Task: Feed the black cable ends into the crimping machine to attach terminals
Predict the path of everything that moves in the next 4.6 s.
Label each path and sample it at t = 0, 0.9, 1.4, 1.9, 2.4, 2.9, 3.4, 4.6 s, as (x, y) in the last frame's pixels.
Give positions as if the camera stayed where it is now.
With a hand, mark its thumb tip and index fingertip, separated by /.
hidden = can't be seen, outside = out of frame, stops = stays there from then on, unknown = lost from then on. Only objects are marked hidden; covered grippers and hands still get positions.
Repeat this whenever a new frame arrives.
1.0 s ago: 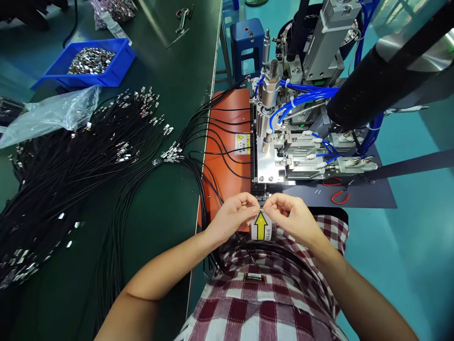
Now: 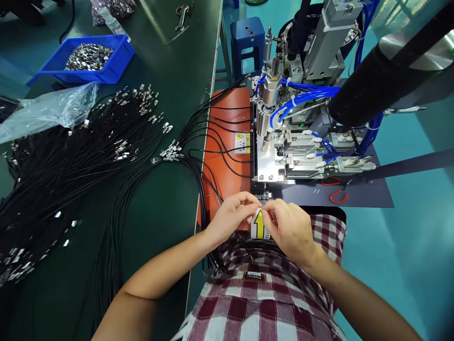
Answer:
left hand: (261, 205)/(259, 208) (263, 206)/(258, 210) (262, 206)/(257, 211) (263, 207)/(258, 212) (263, 206)/(258, 210) (262, 206)/(258, 210) (263, 206)/(258, 210) (255, 199)/(266, 196)
right hand: (265, 209)/(267, 214) (268, 211)/(265, 213) (257, 214)/(256, 221) (264, 209)/(265, 215) (263, 208)/(263, 209) (264, 208)/(264, 213) (265, 207)/(263, 212) (274, 193)/(276, 199)

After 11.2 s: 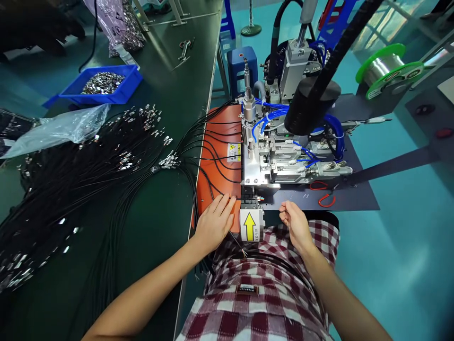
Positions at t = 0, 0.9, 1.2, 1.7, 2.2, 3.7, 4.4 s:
black cable with stripped end: hidden (219, 197) (225, 201) (232, 192) (221, 191) stops
left hand: (231, 215)/(235, 199) (238, 219)/(245, 219) (243, 222)/(251, 217) (180, 170)/(177, 163) (250, 226)/(249, 228) (259, 214)/(266, 207) (260, 214)/(267, 204)
right hand: (286, 201)/(282, 205) (272, 228)/(271, 216) (270, 237)/(260, 235) (275, 228)/(266, 231) (262, 222)/(262, 220) (273, 217)/(269, 210) (267, 218)/(265, 216)

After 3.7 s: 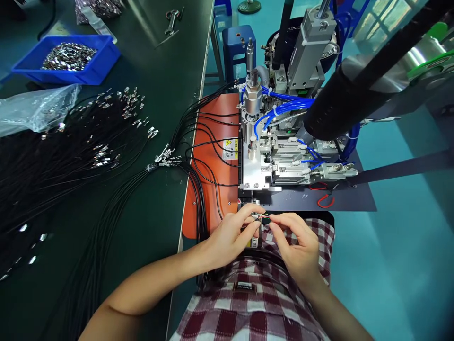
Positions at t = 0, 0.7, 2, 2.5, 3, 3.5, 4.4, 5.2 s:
left hand: (259, 224)/(267, 215) (260, 224)/(268, 211) (261, 227)/(267, 215) (262, 223)/(262, 219) (258, 213)/(256, 220) (260, 215)/(256, 222) (259, 219)/(257, 224) (266, 237)/(260, 236)
right hand: (274, 225)/(270, 219) (268, 227)/(266, 225) (270, 230)/(268, 227) (263, 223)/(263, 227) (257, 222)/(258, 226) (257, 224)/(259, 224) (263, 220)/(264, 228) (262, 222)/(264, 230)

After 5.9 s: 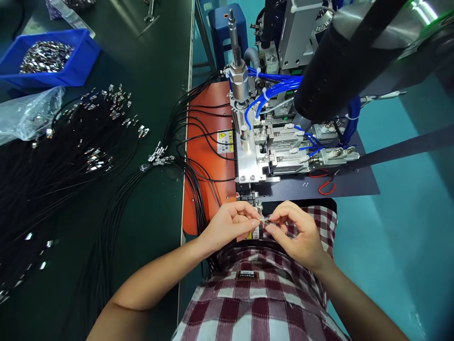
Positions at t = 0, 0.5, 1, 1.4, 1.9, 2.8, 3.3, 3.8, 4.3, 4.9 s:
left hand: (262, 222)/(258, 221) (260, 219)/(258, 220) (264, 230)/(261, 230) (261, 222)/(259, 224) (259, 219)/(259, 219) (259, 215)/(262, 214) (263, 219)/(260, 216) (264, 221)/(261, 220) stops
right hand: (268, 225)/(270, 223) (268, 218)/(268, 225) (266, 219)/(269, 226) (265, 211)/(263, 216) (265, 216)/(266, 220) (268, 216)/(269, 215) (270, 217)/(271, 221) (268, 220)/(267, 226) (270, 221)/(269, 225) (268, 223)/(266, 222)

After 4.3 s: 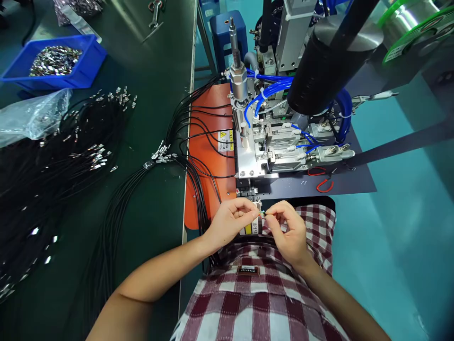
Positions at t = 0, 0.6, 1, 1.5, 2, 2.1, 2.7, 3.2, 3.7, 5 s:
left hand: (263, 212)/(257, 218) (263, 212)/(259, 216) (263, 212)/(259, 216) (264, 216)/(261, 220) (265, 226)/(261, 227) (265, 227)/(260, 227) (262, 215)/(256, 217) (261, 216)/(257, 218) (264, 222)/(258, 223) (260, 213)/(257, 216)

